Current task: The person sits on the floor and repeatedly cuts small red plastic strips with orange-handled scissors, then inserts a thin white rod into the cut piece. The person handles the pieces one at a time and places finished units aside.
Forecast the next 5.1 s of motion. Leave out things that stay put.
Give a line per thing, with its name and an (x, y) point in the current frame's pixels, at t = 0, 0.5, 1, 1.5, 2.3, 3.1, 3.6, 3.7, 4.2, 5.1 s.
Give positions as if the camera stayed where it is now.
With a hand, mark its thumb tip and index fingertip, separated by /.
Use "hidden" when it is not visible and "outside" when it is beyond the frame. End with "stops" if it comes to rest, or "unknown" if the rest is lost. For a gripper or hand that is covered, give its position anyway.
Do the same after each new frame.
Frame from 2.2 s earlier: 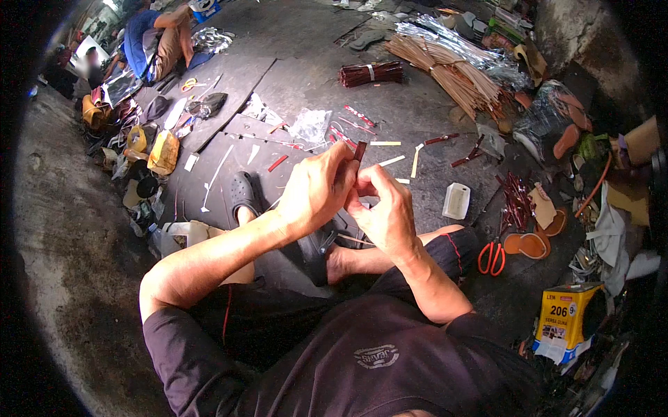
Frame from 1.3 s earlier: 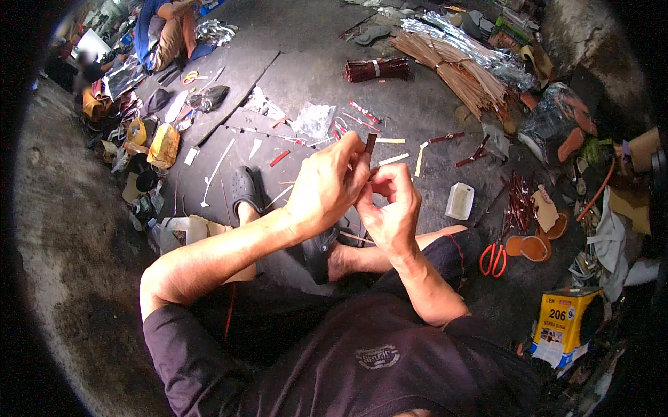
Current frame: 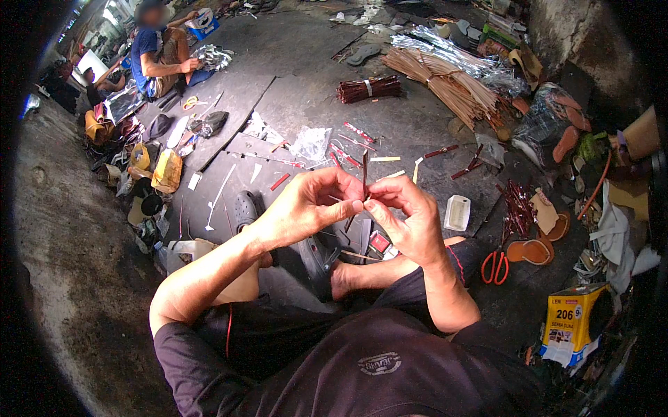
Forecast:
dark red strap with metal ornament: (364, 193) (365, 213) (371, 200) (370, 195) (362, 190) (364, 191) (483, 203) (479, 206) (480, 203) (485, 193)
dark red strap with metal ornament: (441, 151) (441, 151) (441, 151) (441, 151) (441, 151) (441, 151) (441, 151) (441, 151) (443, 155) (348, 176)
left hand: (360, 208)/(359, 198) (361, 220)/(359, 216) (358, 201)/(364, 199) (362, 202)/(358, 187) (345, 188)/(346, 181) (341, 188)/(338, 184) (314, 210)/(317, 202) (312, 209)/(315, 201) (312, 211)/(314, 202) (333, 174)/(339, 175)
right hand: (369, 206)/(375, 190) (368, 226)/(371, 209) (379, 207)/(383, 192) (370, 207)/(378, 191) (346, 202)/(360, 185) (354, 201)/(363, 193) (493, 186)/(496, 186) (488, 178)/(490, 178) (452, 156)/(450, 149) (368, 196)/(371, 180)

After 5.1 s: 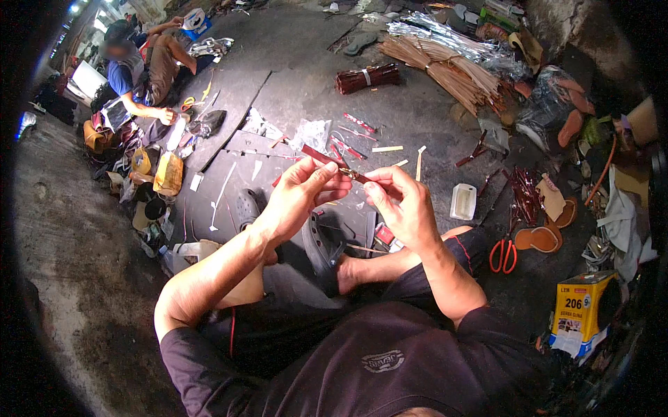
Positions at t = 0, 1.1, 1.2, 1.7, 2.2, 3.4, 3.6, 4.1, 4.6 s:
dark red strap with metal ornament: (347, 171) (337, 161) (334, 154) (340, 158) (341, 156) (361, 158) (361, 158) (352, 186) (354, 188)
left hand: (332, 169)/(338, 170) (329, 163)/(336, 155) (323, 156)/(330, 149) (330, 156)/(338, 147) (323, 147)/(337, 143) (332, 177)/(347, 179) (327, 173)/(341, 173) (335, 177)/(338, 178) (343, 187)/(343, 178)
right hand: (369, 190)/(371, 174) (351, 174)/(356, 159) (346, 169)/(350, 153) (355, 176)/(355, 172) (357, 177)/(361, 160) (387, 178)/(375, 173) (388, 179)/(377, 175) (380, 194)/(383, 182) (363, 194)/(362, 187)

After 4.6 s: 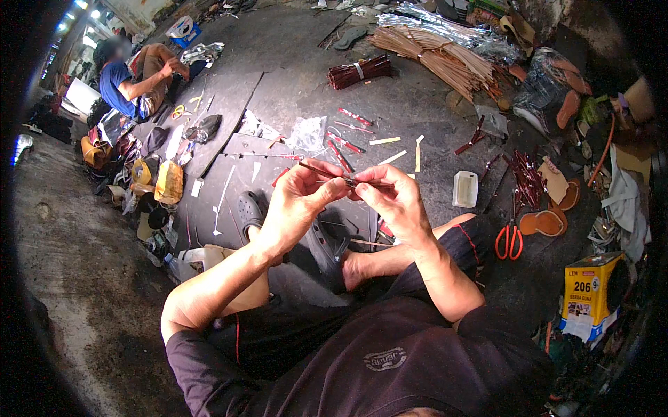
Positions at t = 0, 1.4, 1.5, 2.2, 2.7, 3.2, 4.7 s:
dark red strap with metal ornament: (350, 182) (297, 171) (303, 172) (330, 179) (327, 179) (344, 182) (349, 187)
pale yellow strip: (408, 177) (408, 177) (408, 177) (387, 179) (373, 161) hidden hidden
left hand: (340, 182)/(339, 173) (284, 162)/(290, 159) (291, 163)/(299, 159) (311, 170)/(323, 172) (313, 174)/(323, 173) (322, 179)/(339, 175) (344, 187)/(347, 183)
right hand: (361, 188)/(360, 180) (394, 180)/(394, 179) (394, 181)/(395, 179) (397, 178)/(393, 170) (394, 167)/(399, 164) (380, 185)/(374, 176) (362, 195)/(363, 197)

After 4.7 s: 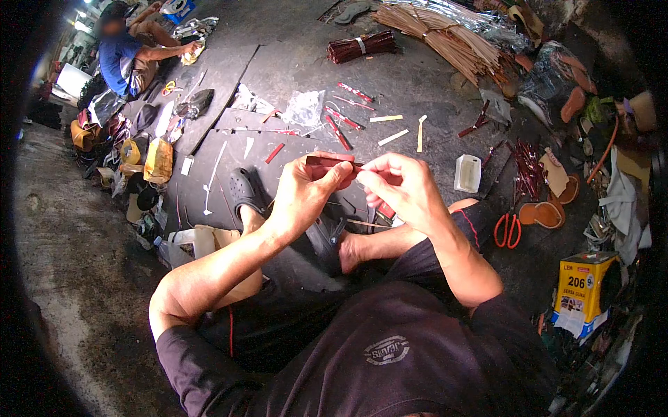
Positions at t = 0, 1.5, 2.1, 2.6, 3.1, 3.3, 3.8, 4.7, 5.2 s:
dark red strap with metal ornament: (353, 166) (345, 169) (378, 123) (367, 113) (373, 118) (333, 137) (246, 180) (296, 176) (294, 167)
orange-handled scissors: (509, 222) (509, 222) (507, 218) (514, 191) (444, 193) (418, 192) (310, 190) (356, 197) (354, 197)
left hand: (347, 166)/(350, 161) (338, 167)/(337, 152) (377, 123)/(376, 118) (363, 116)/(363, 107) (364, 127)/(358, 115) (324, 148)/(318, 136) (242, 190)/(240, 179) (292, 179)/(289, 169) (294, 170)/(290, 162)
right hand: (367, 175)/(367, 177) (370, 181)/(366, 179) (502, 236)/(512, 230) (505, 197)/(506, 188) (427, 208)/(442, 173) (404, 211)/(422, 172) (322, 218)/(334, 166) (358, 223)/(378, 183) (361, 216)/(375, 185)

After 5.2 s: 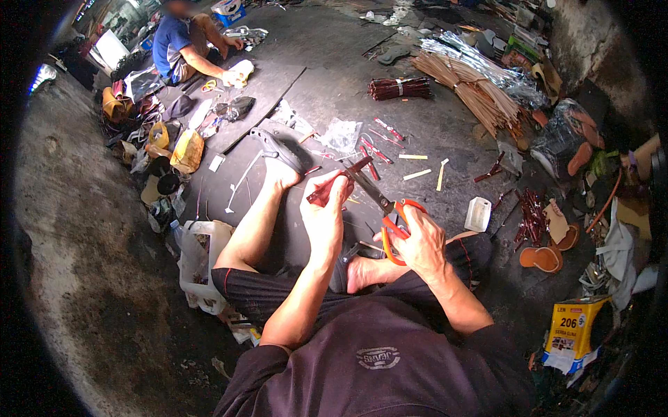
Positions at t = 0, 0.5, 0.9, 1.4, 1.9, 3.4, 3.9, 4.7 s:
dark red strap with metal ornament: (341, 178) (333, 180) (337, 198) (362, 203) (365, 195) (377, 206) (381, 201) (394, 198)
orange-handled scissors: (389, 212) (392, 218) (393, 242) stops
left hand: (341, 181)/(338, 174) (329, 183)/(328, 177) (334, 196)/(332, 189) (360, 208)/(359, 204) (352, 192)/(349, 175) (345, 199)/(352, 192) (346, 204)/(364, 201) (376, 216)/(387, 214)
right hand: (387, 234)/(404, 207) (387, 234)/(399, 225) (389, 204)/(389, 195) (368, 211)/(370, 205) (384, 203)/(385, 185) (418, 202)/(408, 199) (405, 213)/(396, 209) (405, 218)/(394, 216)

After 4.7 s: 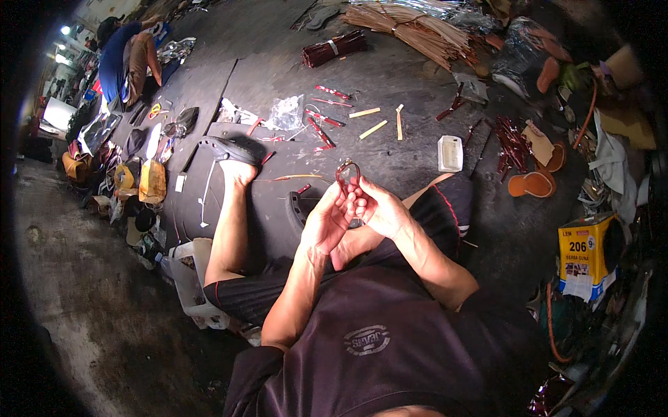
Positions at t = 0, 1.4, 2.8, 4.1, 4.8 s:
dark red strap with metal ornament: (348, 164) (356, 201) (340, 166) (339, 189) (323, 179)
left hand: (333, 187)/(345, 182) (353, 207)/(350, 188) (326, 192)/(338, 188) (339, 193)/(329, 184) (318, 187)/(307, 173)
right hand: (366, 180)/(354, 182) (367, 201)/(363, 203) (360, 191)/(348, 193) (345, 189)/(347, 184) (344, 187)/(342, 177)

